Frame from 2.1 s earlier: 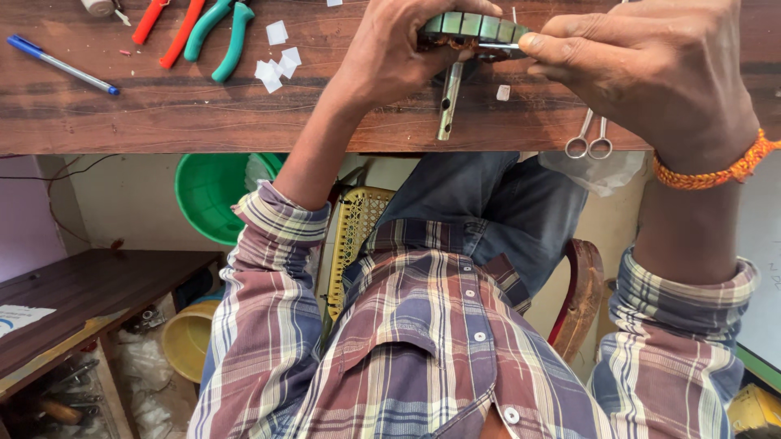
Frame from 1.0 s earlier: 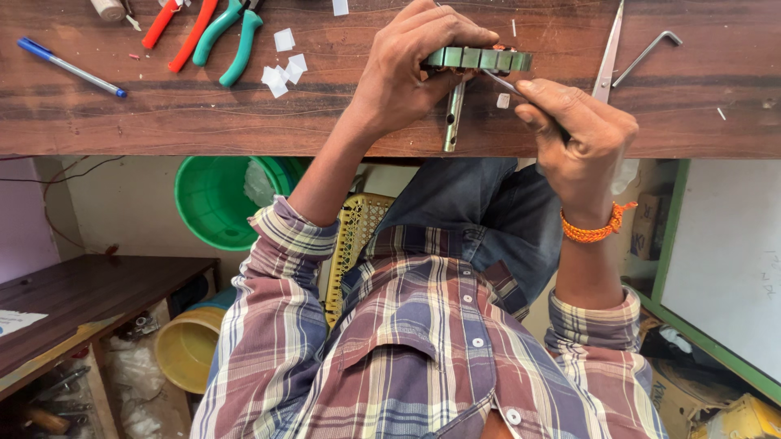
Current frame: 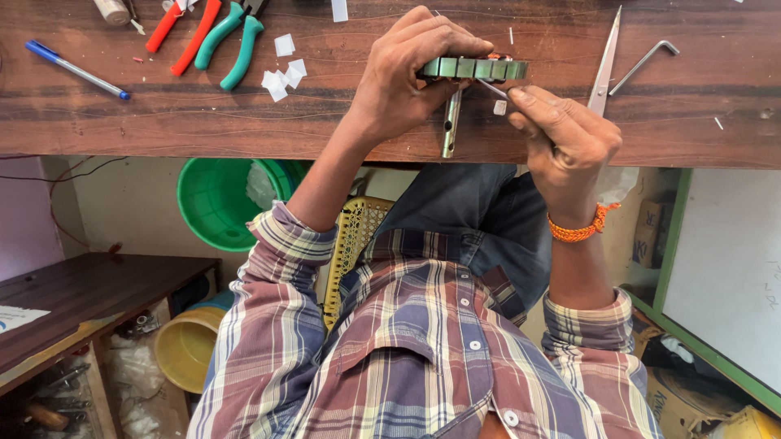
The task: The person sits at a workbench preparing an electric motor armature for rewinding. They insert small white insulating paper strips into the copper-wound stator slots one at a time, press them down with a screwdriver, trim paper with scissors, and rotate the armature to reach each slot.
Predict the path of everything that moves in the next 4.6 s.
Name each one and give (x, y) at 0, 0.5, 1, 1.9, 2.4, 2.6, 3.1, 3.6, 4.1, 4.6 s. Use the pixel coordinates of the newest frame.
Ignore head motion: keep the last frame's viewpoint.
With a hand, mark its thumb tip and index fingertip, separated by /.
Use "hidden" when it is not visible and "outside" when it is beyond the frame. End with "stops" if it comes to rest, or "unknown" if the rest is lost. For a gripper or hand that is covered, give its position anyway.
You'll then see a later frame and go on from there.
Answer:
copper-wound motor stator with shaft: (471, 69) (476, 61) (487, 68) (504, 94) (457, 88) (434, 84) (416, 106) (413, 104) (421, 99) (427, 82)
green-handled screwdriver: (512, 101) (519, 95) (539, 131) (535, 139) (532, 114) (498, 148) (444, 157) (447, 135) (447, 140) (552, 161)
left hand: (470, 81)/(484, 44) (474, 74)/(485, 38) (476, 87)/(492, 44) (504, 139)/(527, 70) unknown
right hand: (511, 108)/(519, 91) (528, 118)/(541, 100) (545, 132)/(544, 122) (552, 133)/(541, 116) (537, 114)/(526, 86) (491, 150)/(494, 128) (457, 176)/(456, 157) (472, 166)/(463, 142) (448, 177)/(452, 138) (551, 168)/(551, 145)

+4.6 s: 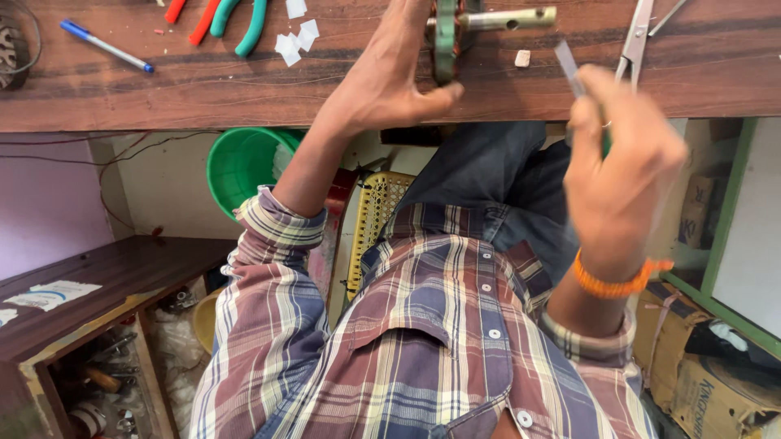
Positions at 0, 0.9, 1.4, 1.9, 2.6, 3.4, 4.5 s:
copper-wound motor stator with shaft: (447, 32) outside outside (487, 17) (496, 24) (483, 7) (483, 7)
green-handled screwdriver: (583, 98) outside (607, 1) outside (572, 17) stops
steel scissors: (636, 43) (636, 43) (636, 43) (636, 43) (636, 43) (658, 23) (663, 163)
left hand: (447, 87)/outside (464, 7)/outside (461, 0)/outside (456, 38)/(480, 1) (457, 42)/outside unknown
right hand: (583, 108)/(582, 80) outside (602, 8)/outside (608, 3)/outside (524, 66)/(508, 41) (627, 111)/(648, 91) (585, 172)/(604, 157)

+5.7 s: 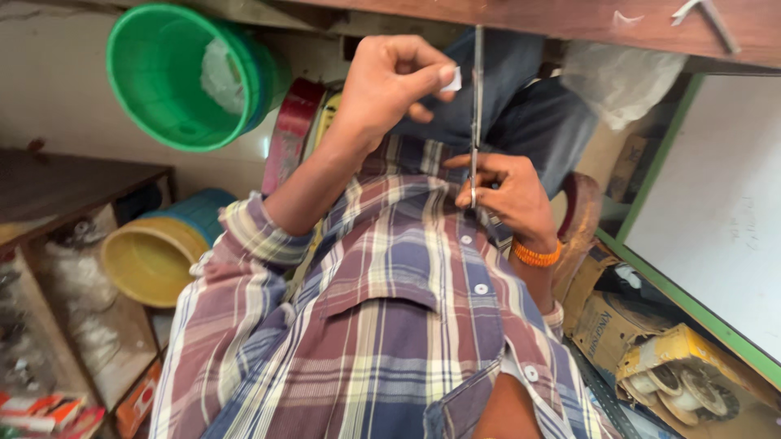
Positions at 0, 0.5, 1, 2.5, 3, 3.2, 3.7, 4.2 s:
steel scissors: (476, 116) hidden hidden hidden hidden hidden outside outside
small white insulating paper piece: (451, 79) (457, 92) (473, 107) (493, 106) (494, 102) (506, 102) (431, 63) (450, 79)
left hand: (445, 70)/(447, 69) (449, 93)/(456, 81) (466, 104)/(466, 102) (479, 108)/(482, 99) (489, 109)/(494, 94) (496, 106)/(502, 92) (422, 68)/(427, 63) (443, 80)/(440, 80)

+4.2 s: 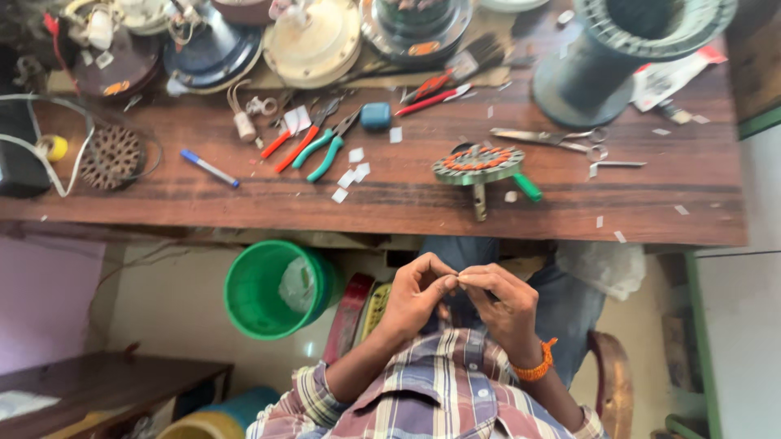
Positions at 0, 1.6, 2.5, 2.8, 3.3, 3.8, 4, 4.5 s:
copper-wound motor stator with shaft: (478, 165) (478, 165) (488, 162) (491, 161) (498, 156) (500, 150) (497, 153) (507, 155)
small white insulating paper piece: (458, 277) (506, 281) (566, 313) (581, 262) (515, 161) (507, 150) (509, 152) (511, 160)
left hand: (454, 278)/(453, 278) (502, 288)/(499, 275) unknown
right hand: (463, 282)/(465, 277) (513, 279)/(513, 278) (566, 310)/(571, 303) (577, 253)/(588, 256) (523, 161)/(525, 157) (521, 155)/(520, 146) (520, 153)/(520, 146) (527, 161)/(525, 158)

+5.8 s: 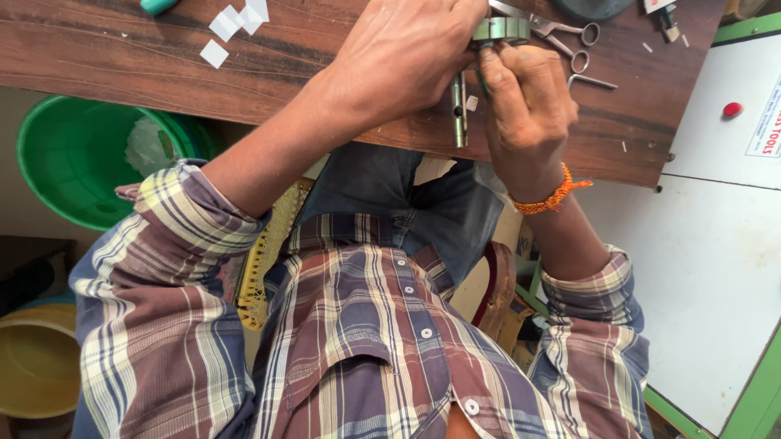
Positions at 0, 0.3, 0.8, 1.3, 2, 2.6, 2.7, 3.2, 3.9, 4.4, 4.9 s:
copper-wound motor stator with shaft: (491, 30) (485, 51) (479, 85) (480, 89) (473, 83) (474, 49) (471, 42) (478, 46) (484, 55) (478, 58) (465, 42)
small white insulating paper piece: (214, 54) (214, 54) (214, 54) (214, 54) (214, 54) (214, 54) (214, 54) (214, 54) (214, 54) (214, 54) (223, 87)
left hand: (463, 47)/(472, 11) (469, 72)/(478, 28) (465, 113)/(467, 49) (474, 100)/(461, 59) (467, 121)/(459, 89) (432, 94)/(460, 42) (419, 71)/(461, 22) (429, 75)/(468, 34) (432, 69)/(486, 20) (439, 64)/(487, 35) (294, 67)/(256, 22)
right hand: (481, 66)/(481, 48) (470, 86)/(495, 77) (468, 110)/(491, 51) (477, 99)/(494, 64) (476, 110)/(496, 74) (546, 89)/(561, 51) (594, 77)/(605, 52) (583, 89)/(578, 88) (487, 98)/(482, 74) (488, 87)/(472, 83) (546, 133)/(543, 114)

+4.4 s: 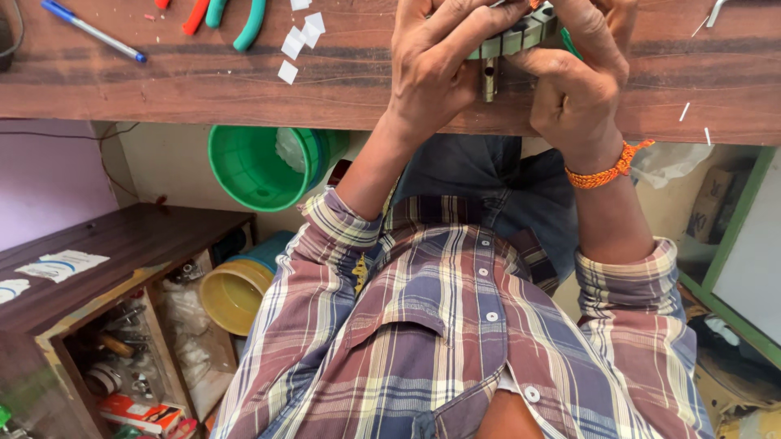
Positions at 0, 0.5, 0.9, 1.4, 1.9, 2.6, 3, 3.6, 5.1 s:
copper-wound motor stator with shaft: (506, 30) (488, 16) stops
steel scissors: outside outside outside outside (585, 116) (550, 220) (500, 203) (512, 205) (651, 40)
metal hex key: (716, 11) (739, 20) (758, 28) (779, 37) hidden hidden hidden hidden outside
small white insulating paper piece: (287, 72) (300, 97) (310, 116) (301, 128) (370, 155) (508, 166) (495, 164) (501, 162) (500, 167)
left hand: (479, 39)/outside (338, 75)/(299, 46) (313, 126)/(308, 116) (303, 127)/(296, 129) (373, 154)/(374, 146) (498, 163)/(506, 149) (490, 159)/(492, 151) (495, 156)/(499, 153) (494, 171)/(496, 163)
right hand: (540, 53)/(513, 56) (646, 92)/(639, 67) (734, 75)/(740, 62) (769, 40)/(776, 34) unknown

